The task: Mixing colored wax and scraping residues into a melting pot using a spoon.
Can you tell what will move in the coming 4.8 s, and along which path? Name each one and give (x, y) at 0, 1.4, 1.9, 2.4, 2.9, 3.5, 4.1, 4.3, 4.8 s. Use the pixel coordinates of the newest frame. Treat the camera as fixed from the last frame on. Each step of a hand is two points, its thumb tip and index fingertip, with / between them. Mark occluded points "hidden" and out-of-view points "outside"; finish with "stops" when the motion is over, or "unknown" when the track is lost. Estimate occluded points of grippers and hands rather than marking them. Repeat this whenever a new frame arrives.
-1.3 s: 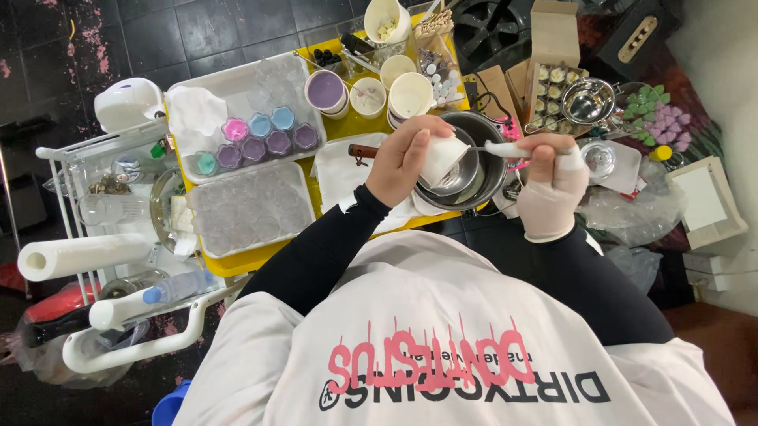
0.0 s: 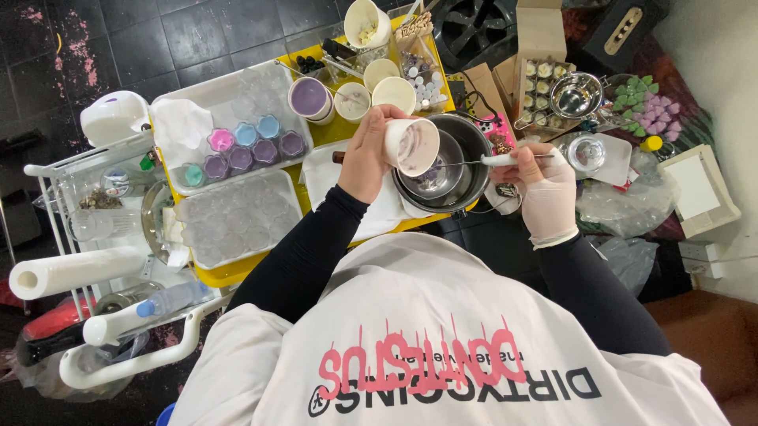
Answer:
white paper cup with purple wax residue: (411, 146) (398, 160) (399, 161) (401, 164) (409, 171) (410, 159) stops
long metal spoon with white-wrapped handle: (488, 161) (491, 158) (490, 168) (522, 145) (451, 190) (445, 196) (451, 196) (459, 195) (454, 186)
left hand: (374, 112)/(401, 116) (360, 128)/(385, 132) (363, 128)/(387, 134) (364, 129)/(400, 131) (382, 137)/(412, 139) (380, 126)/(408, 129) (393, 130)/(416, 131) (392, 129)/(415, 131) (384, 122)/(411, 126)
right hand: (526, 152)/(515, 153) (539, 154)/(521, 152) (538, 153)/(521, 160) (606, 150)/(566, 159) (485, 248)/(469, 213) (473, 249)/(475, 231) (472, 240)/(479, 224) (479, 247)/(491, 227) (473, 241)/(484, 222)

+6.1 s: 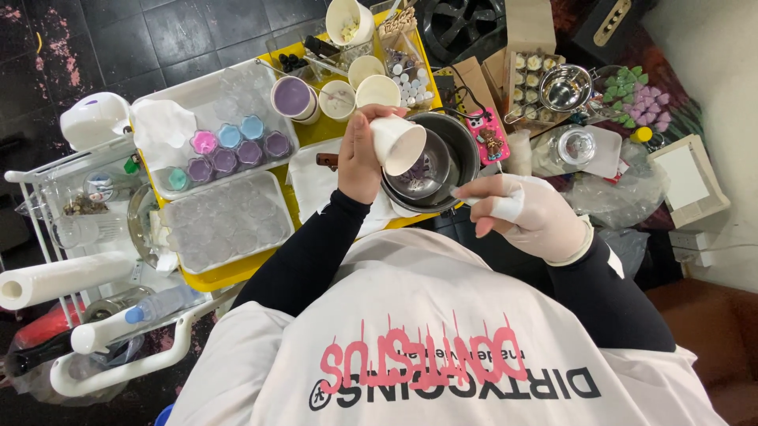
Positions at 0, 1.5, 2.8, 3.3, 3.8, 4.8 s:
white paper cup with purple wax residue: (398, 144) (373, 172) (394, 192) (403, 197) (391, 191) (382, 194)
long metal spoon with white-wrapped handle: (457, 194) (480, 154) (418, 206) (416, 207) (432, 186) (440, 166)
left hand: (357, 118)/(389, 114) (327, 143)/(364, 141) (353, 143)/(402, 162) (367, 149)/(409, 167) (351, 146)/(395, 161) (348, 149)/(385, 168)
right hand: (472, 231)/(482, 217) (537, 146)/(517, 161) (457, 238)/(457, 226) (447, 240)/(444, 229) (472, 166)/(462, 173) (508, 138)/(487, 147)

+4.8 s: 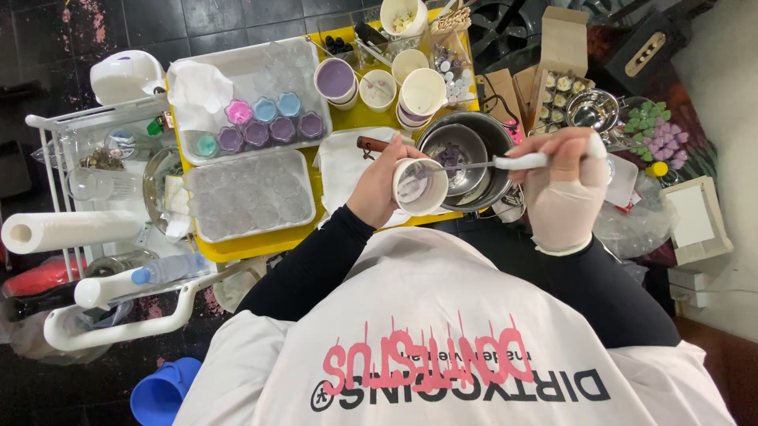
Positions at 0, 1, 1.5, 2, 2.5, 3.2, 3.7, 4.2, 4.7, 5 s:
white paper cup with purple wax residue: (419, 186) (418, 180) (420, 172) (430, 171) (409, 181) (429, 185) (427, 183) (425, 183) (419, 179) (429, 189)
long metal spoon with white-wrapped handle: (493, 163) (469, 187) (458, 195) (450, 198) (530, 174) (487, 191) (485, 186) (476, 197) (488, 189) (462, 180)
left hand: (393, 136)/(426, 161) (388, 137)/(420, 153) (385, 140)/(420, 150) (394, 150)/(422, 153) (378, 145)/(415, 155) (398, 151)/(428, 164) (396, 149)/(425, 161) (395, 151)/(424, 159) (398, 161)/(418, 149) (411, 161)/(429, 161)
right hand: (571, 143)/(542, 151) (485, 228)/(496, 215) (469, 233)/(481, 221) (450, 238)/(459, 227) (643, 183)/(603, 177) (518, 207)/(512, 204) (523, 195)/(522, 199) (496, 220)/(509, 216) (547, 203)/(533, 203) (468, 174)/(466, 170)

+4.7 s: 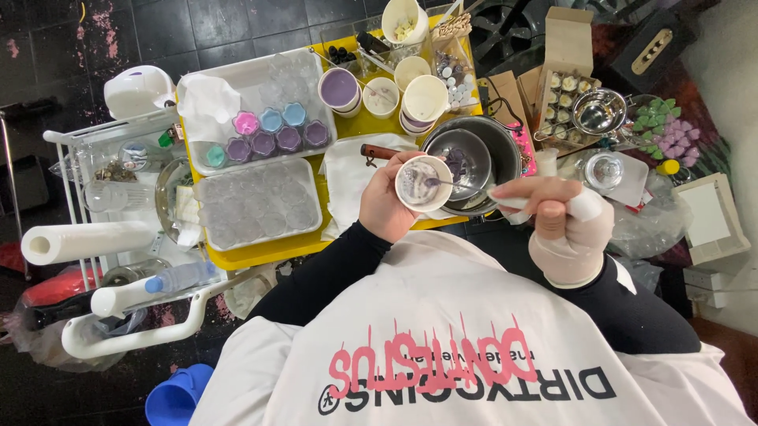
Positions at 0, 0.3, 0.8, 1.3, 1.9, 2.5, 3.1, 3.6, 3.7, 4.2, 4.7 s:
white paper cup with purple wax residue: (423, 183) (434, 193) (429, 189) (435, 194) (435, 197) (437, 198) (436, 198) (435, 188) stops
long metal spoon with white-wrapped handle: (490, 193) (464, 185) (465, 185) (462, 187) (467, 180) (465, 181) (468, 190) (500, 171) (502, 175) (485, 164) (468, 178)
left hand: (402, 166)/(421, 154) (415, 166)/(433, 166) (404, 159)/(429, 163) (412, 161)/(435, 169) (412, 162)/(433, 172) (414, 164)/(435, 175) (411, 165)/(434, 172) (392, 154)/(429, 161) (403, 162)/(433, 160) (408, 161)/(443, 166) (403, 160)/(440, 169)
right hand: (549, 206)/(536, 206) (470, 178)/(467, 175) (471, 181)/(471, 182) (463, 190)/(466, 186) (474, 168)/(475, 172) (479, 160)/(473, 171) (489, 167)/(481, 176) (548, 149)/(536, 153) (543, 156)/(547, 145) (511, 145)/(509, 134) (499, 165)/(488, 164)

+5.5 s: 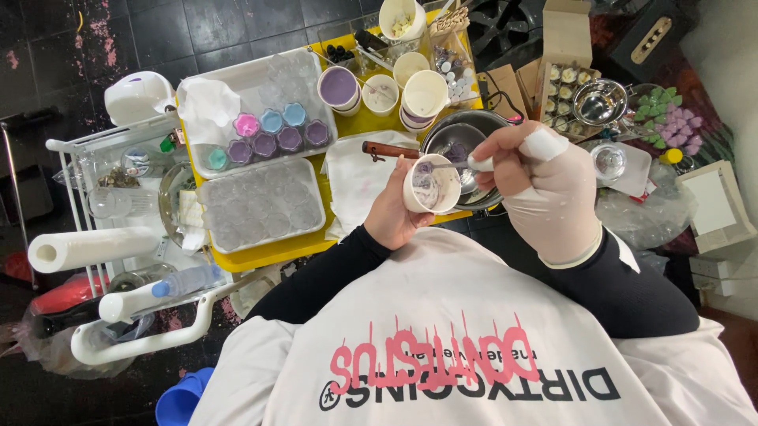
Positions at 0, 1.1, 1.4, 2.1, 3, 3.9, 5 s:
white paper cup with purple wax residue: (432, 185) (433, 185) (434, 189) (434, 198) (416, 198) (411, 200) (406, 196)
long metal spoon with white-wrapped handle: (471, 164) (485, 167) (485, 169) (483, 173) (449, 198) (446, 217) (460, 201)
left hand: (399, 157)/(438, 166) (401, 155)/(437, 166) (405, 156)/(435, 169) (412, 164)/(436, 178) (394, 160)/(435, 162) (387, 164)/(427, 168) (376, 167)/(407, 160)
right hand: (503, 151)/(486, 153) (521, 163)/(502, 165) (529, 168)/(509, 172) (518, 176)/(501, 179) (475, 208)/(461, 208) (491, 239)/(465, 243) (487, 205)/(477, 208)

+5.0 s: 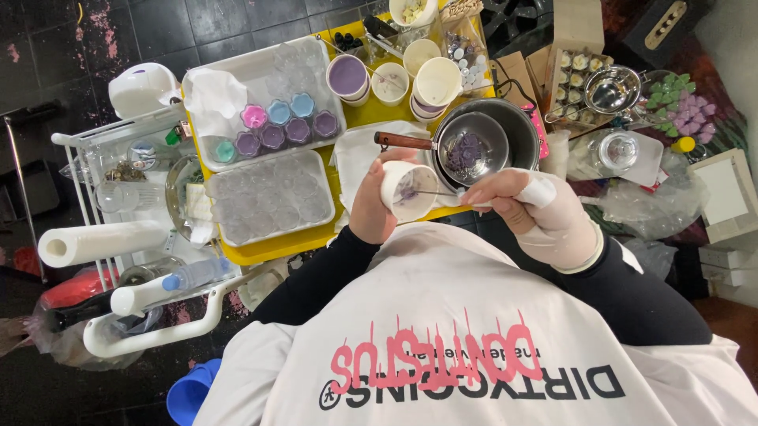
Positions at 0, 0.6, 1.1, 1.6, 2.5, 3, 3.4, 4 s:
white paper cup with purple wax residue: (407, 191) (401, 194) (413, 198) (407, 199) (413, 194) (408, 191) (359, 183) (340, 164)
long metal spoon with white-wrapped handle: (462, 195) (488, 182) (465, 192) (451, 186) (480, 181) (505, 176) (543, 144) (514, 150)
left hand: (376, 162)/(408, 154) (362, 178)/(394, 158) (383, 166)/(417, 165) (378, 164)/(415, 169) (383, 162)/(417, 163) (375, 160)/(412, 162) (312, 174)/(361, 165) (353, 182)/(317, 143)
right hand: (490, 199)/(479, 202) (550, 159)/(530, 153) (498, 194)/(495, 194) (493, 167)/(482, 166) (536, 169)/(521, 165) (580, 161)/(560, 157) (598, 140)/(578, 142) (549, 145)/(532, 145)

